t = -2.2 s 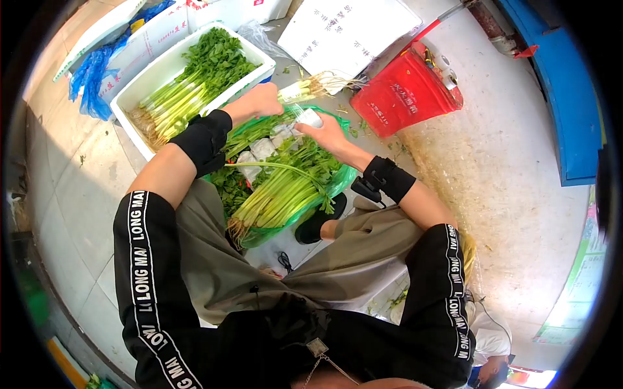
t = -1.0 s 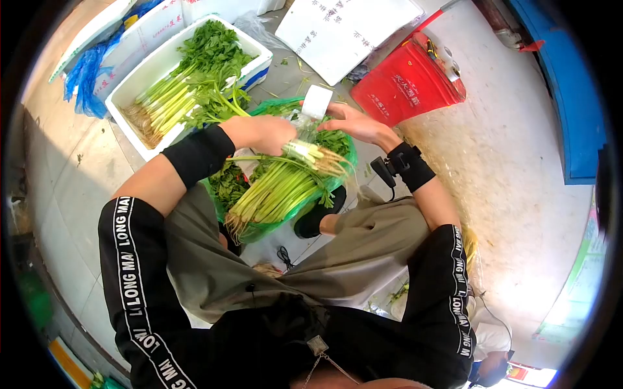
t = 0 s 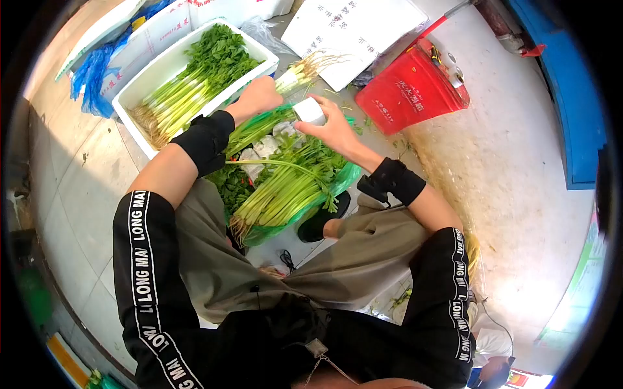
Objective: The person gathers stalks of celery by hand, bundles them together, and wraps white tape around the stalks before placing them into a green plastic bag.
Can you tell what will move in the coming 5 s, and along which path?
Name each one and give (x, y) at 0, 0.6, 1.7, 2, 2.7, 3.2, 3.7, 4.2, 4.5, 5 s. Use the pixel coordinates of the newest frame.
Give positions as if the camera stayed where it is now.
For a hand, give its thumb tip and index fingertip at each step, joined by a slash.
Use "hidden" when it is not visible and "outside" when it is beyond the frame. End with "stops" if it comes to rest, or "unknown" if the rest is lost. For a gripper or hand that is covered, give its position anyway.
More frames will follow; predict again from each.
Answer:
bunch of celery with roots: (255, 101) (246, 133) (256, 106) (250, 111) (255, 135) (256, 123) (256, 128) (268, 122) (273, 121) (269, 119)
white tape roll: (310, 112) (303, 109) (304, 127) (305, 113) (317, 99) (311, 125) (314, 111) (323, 102) (320, 104) (316, 116)
left hand: (279, 99)/(268, 101) (285, 131)/(286, 126) (286, 113)/(284, 101) (270, 106)/(263, 101) (278, 152)/(273, 144) (290, 126)/(288, 120) (303, 116)/(296, 115) (313, 92)/(310, 92) (310, 91)/(296, 87) (316, 87)/(303, 85)
right hand: (300, 123)/(307, 109) (299, 123)/(299, 108) (297, 141)/(296, 130) (294, 125)/(301, 108) (330, 86)/(306, 88) (303, 134)/(298, 116) (301, 113)/(304, 108) (313, 99)/(317, 96) (312, 97)/(315, 95) (307, 108)/(305, 107)

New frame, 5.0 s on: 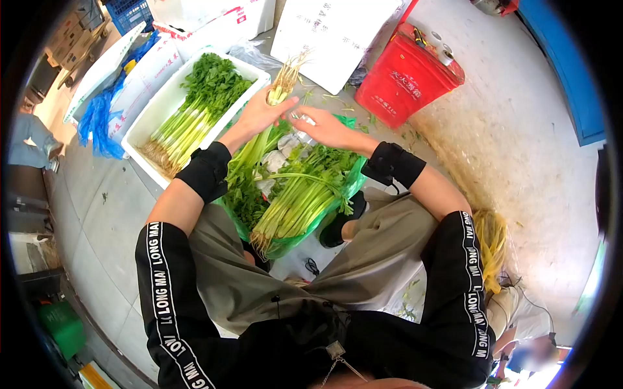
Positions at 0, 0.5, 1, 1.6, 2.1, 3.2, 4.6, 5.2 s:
bunch of celery with roots: (261, 136) (257, 138) (251, 142) (245, 129) (260, 123) (297, 111) (294, 110) (285, 110)
white tape roll: (305, 124) (303, 136) (311, 159) (328, 155) (303, 145) (326, 113) (313, 129) (317, 134)
left hand: (298, 98)/(287, 97) (292, 100)/(284, 107) (284, 105)/(277, 107) (264, 98)/(266, 89) (283, 87)/(280, 78) (305, 126)/(302, 118) (293, 97)/(298, 116) (295, 113)/(288, 98)
right hand: (294, 119)/(294, 118) (291, 120)/(291, 128) (300, 149)/(303, 155) (313, 148)/(313, 155) (289, 137)/(280, 139) (322, 86)/(307, 76) (302, 118)/(299, 108) (304, 118)/(310, 128)

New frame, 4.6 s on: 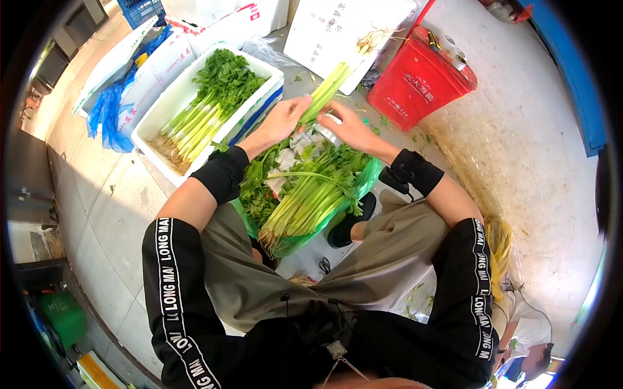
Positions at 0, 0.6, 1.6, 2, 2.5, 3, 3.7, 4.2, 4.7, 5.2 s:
bunch of celery with roots: (311, 109) (301, 108) (310, 148) (316, 156) (297, 119) (274, 103) (280, 102) (282, 107) (298, 112) (304, 120)
white tape roll: (329, 128) (333, 133) (316, 125) (315, 119) (321, 98) (315, 129) (317, 126) (321, 135) stops
left hand: (311, 95)/(314, 114) (311, 111)/(304, 96) (315, 155)/(324, 140) (319, 168)/(325, 144) (305, 141)/(307, 124) (290, 115)/(286, 100) (299, 108)/(288, 116) (301, 112)/(299, 111) (298, 94)/(296, 127) (305, 101)/(310, 118)
right hand: (319, 117)/(315, 107) (320, 117)/(326, 127) (312, 115)/(301, 115) (323, 120)/(303, 118) (337, 123)/(318, 112) (310, 127)/(305, 128) (304, 125)/(308, 122) (308, 130)/(308, 125) (311, 119)/(307, 116) (306, 130)/(311, 119)

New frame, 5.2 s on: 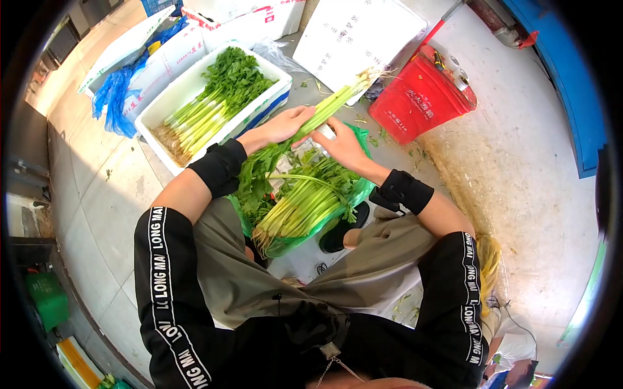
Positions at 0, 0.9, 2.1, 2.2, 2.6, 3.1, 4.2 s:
bunch of celery with roots: (311, 123) (302, 124) (309, 170) (307, 173) (292, 121) (295, 127) (293, 121)
white tape roll: (326, 134) (317, 137) (333, 116) (331, 113) (311, 139) (316, 119) (310, 133)
left hand: (315, 104)/(317, 122) (296, 134)/(296, 115) (300, 172)/(314, 156) (298, 174)/(311, 164) (296, 139)/(298, 128) (299, 138)/(297, 124) (294, 132)/(295, 118)
right hand: (313, 132)/(318, 122) (310, 151)/(313, 143) (342, 125)/(315, 107) (347, 136)/(322, 117) (310, 149)/(306, 140) (307, 123)/(312, 100) (307, 142)/(301, 133)

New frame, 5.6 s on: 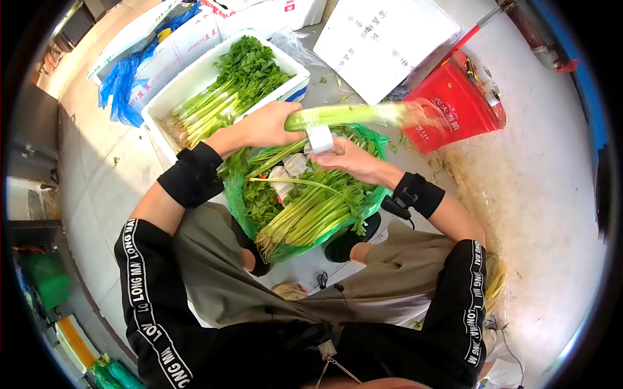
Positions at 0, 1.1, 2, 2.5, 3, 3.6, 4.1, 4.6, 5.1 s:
bunch of celery with roots: (300, 121) (316, 172) (296, 162) (305, 166) (297, 137) (300, 122) (319, 167) (308, 143) (313, 124)
white tape roll: (320, 138) (344, 105) (306, 162) (333, 120) (318, 165) (327, 150) (333, 151) (329, 129) (330, 146)
left hand: (300, 135)/(301, 118) (304, 177)/(309, 159) (301, 173)/(305, 157) (298, 174)/(307, 155) (295, 148)/(294, 137) (297, 129)/(288, 114) (308, 171)/(301, 162) (304, 153)/(304, 137) (313, 126)/(312, 119)
right hand: (319, 155)/(312, 144) (354, 123)/(334, 99) (314, 130)/(294, 138) (349, 135)/(323, 120) (311, 167)/(307, 155) (312, 152)/(323, 136) (331, 122)/(315, 138) (329, 160)/(317, 145) (316, 138)/(318, 138)

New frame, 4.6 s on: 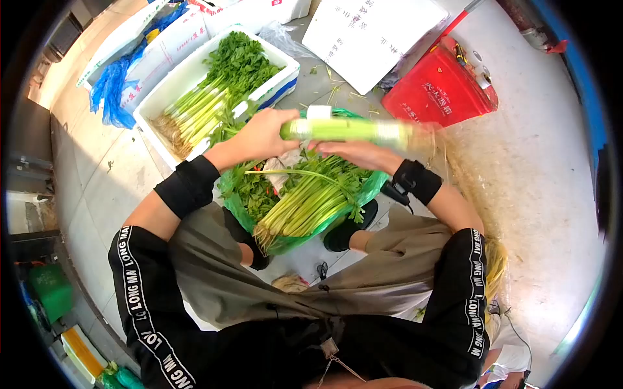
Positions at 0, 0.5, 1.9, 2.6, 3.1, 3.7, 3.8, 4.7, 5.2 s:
bunch of celery with roots: (300, 129) (304, 111) (304, 91) (264, 74) (275, 84) (270, 85) (270, 83) (273, 87) (276, 90)
white tape roll: (319, 114) (322, 129) (319, 143) (356, 162) (351, 163) (345, 164) stops
left hand: (297, 139)/(295, 124) (303, 113)/(303, 106) (321, 88)/(303, 99) (270, 73)/(266, 79) (286, 91)/(278, 86) (282, 89)/(271, 86) (282, 87)/(271, 84) (279, 95)/(272, 88) (286, 94)/(279, 85)
right hand: (322, 145)/(309, 132) (308, 124)/(310, 125) (302, 128)/(302, 127) (344, 158)/(346, 153) (342, 177)/(341, 154) (343, 117)/(333, 91) (342, 93)/(335, 38) unknown

